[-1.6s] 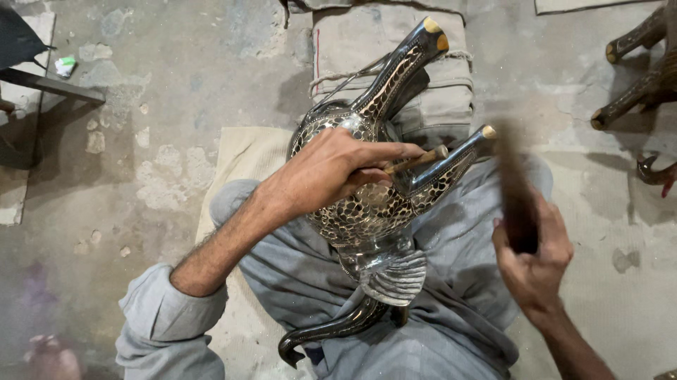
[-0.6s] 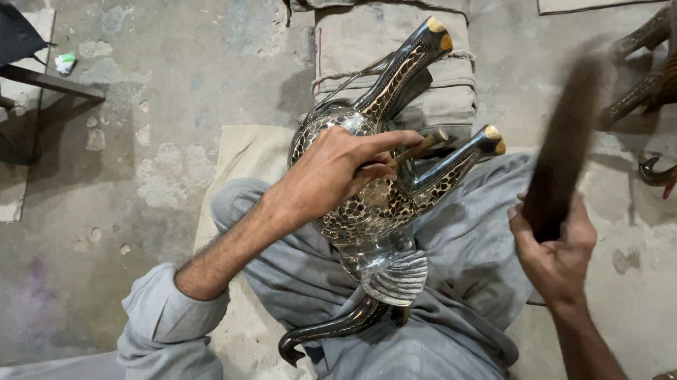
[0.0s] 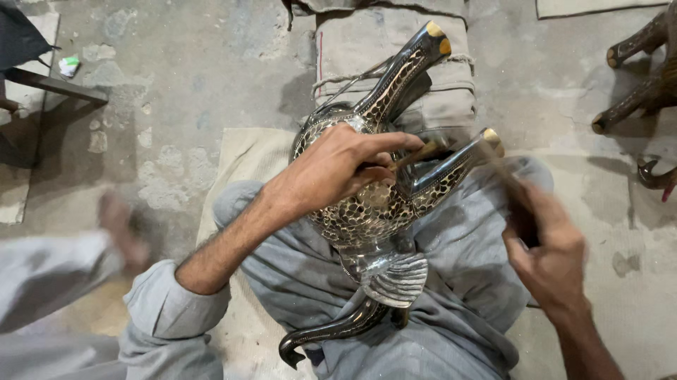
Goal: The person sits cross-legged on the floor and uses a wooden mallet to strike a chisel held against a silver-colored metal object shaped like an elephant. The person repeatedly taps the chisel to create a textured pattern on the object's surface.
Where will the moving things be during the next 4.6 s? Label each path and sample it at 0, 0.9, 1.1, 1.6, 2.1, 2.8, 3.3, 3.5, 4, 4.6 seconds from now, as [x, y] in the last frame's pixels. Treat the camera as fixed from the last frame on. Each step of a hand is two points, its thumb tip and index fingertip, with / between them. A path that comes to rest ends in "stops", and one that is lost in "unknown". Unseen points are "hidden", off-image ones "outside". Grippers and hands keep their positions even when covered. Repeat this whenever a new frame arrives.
wooden mallet stick: [510, 195] [474, 192] [523, 171] [540, 160] [537, 187] [558, 197] [542, 214] [557, 212] [553, 219] [511, 212]
small metal chisel: [418, 155] [423, 154] [423, 152] [425, 153] [427, 156] [430, 158] stops
left hand: [394, 178]/[420, 137] [396, 175]/[428, 140] [398, 174]/[428, 136] [398, 176]/[429, 137] [395, 179]/[430, 142] [396, 179]/[435, 143] [393, 177]/[435, 146] stops
right hand: [511, 220]/[525, 191] [483, 246]/[501, 200] [497, 232]/[524, 193] [498, 232]/[520, 194] [497, 237]/[520, 209] [492, 245]/[516, 217] [489, 249]/[518, 221] [489, 250]/[522, 219] [489, 254]/[510, 231] [488, 258]/[509, 226]

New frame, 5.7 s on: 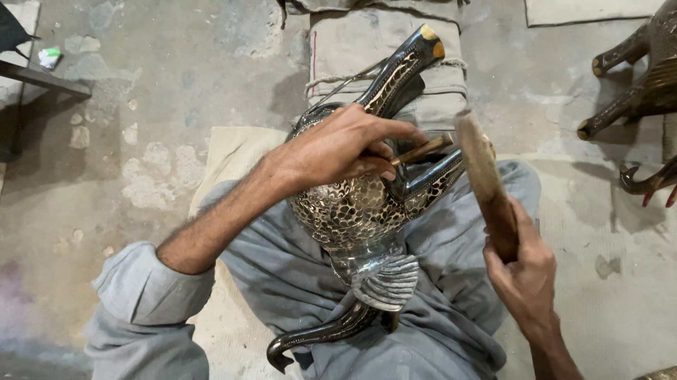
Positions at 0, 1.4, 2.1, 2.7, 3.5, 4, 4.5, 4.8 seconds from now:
wooden mallet stick: [488, 188] [482, 202] [505, 212] [497, 236] [497, 240] [510, 249] [533, 258] [486, 265]
small metal chisel: [421, 150] [429, 155] [429, 162] [430, 162] [431, 168] [431, 170] stops
left hand: [395, 172]/[426, 135] [398, 171]/[436, 139] [395, 175]/[431, 150] [397, 176]/[434, 150] [393, 177]/[432, 162] stops
right hand: [491, 242]/[512, 198] [462, 260]/[483, 218] [460, 261]/[493, 227] [453, 271]/[472, 255] [448, 279]/[470, 261] [449, 283]/[466, 265] [452, 284]/[472, 269] [445, 290]/[464, 276]

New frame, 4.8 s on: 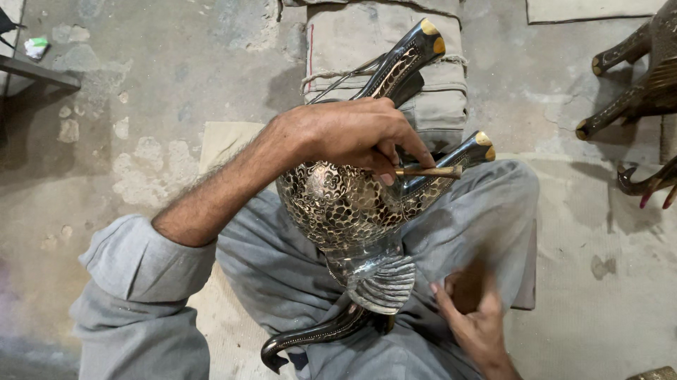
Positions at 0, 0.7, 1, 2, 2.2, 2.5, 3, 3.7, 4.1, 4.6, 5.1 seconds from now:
wooden mallet stick: [482, 264] [489, 264] [470, 238] [494, 240] [480, 231] [473, 221] [486, 220] [551, 262] [454, 239] [470, 236] [489, 243]
small metal chisel: [428, 172] [428, 173] [428, 174] [428, 170] [428, 170] [428, 158] [428, 162] [427, 174] [429, 170] [430, 168] [431, 165]
right hand: [441, 289]/[460, 275] [439, 289]/[458, 276] [433, 293]/[450, 276] [441, 283]/[457, 268] [438, 283]/[456, 263] [444, 275]/[462, 259] [454, 272]/[470, 257] [467, 281]/[490, 266] [438, 288]/[456, 269] [437, 284]/[456, 267] [443, 281]/[468, 259]

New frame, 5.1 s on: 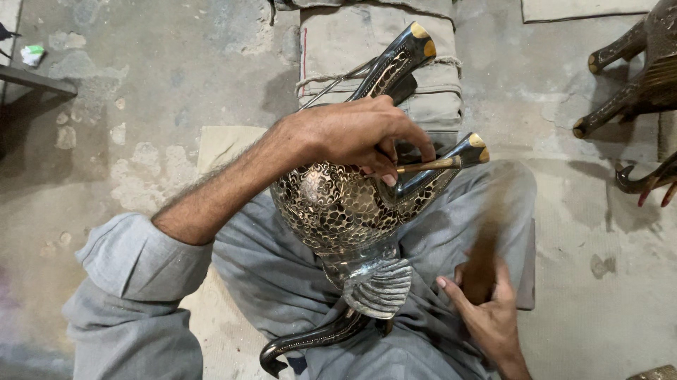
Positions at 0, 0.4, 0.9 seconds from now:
wooden mallet stick: [488, 243] [519, 247] [512, 253]

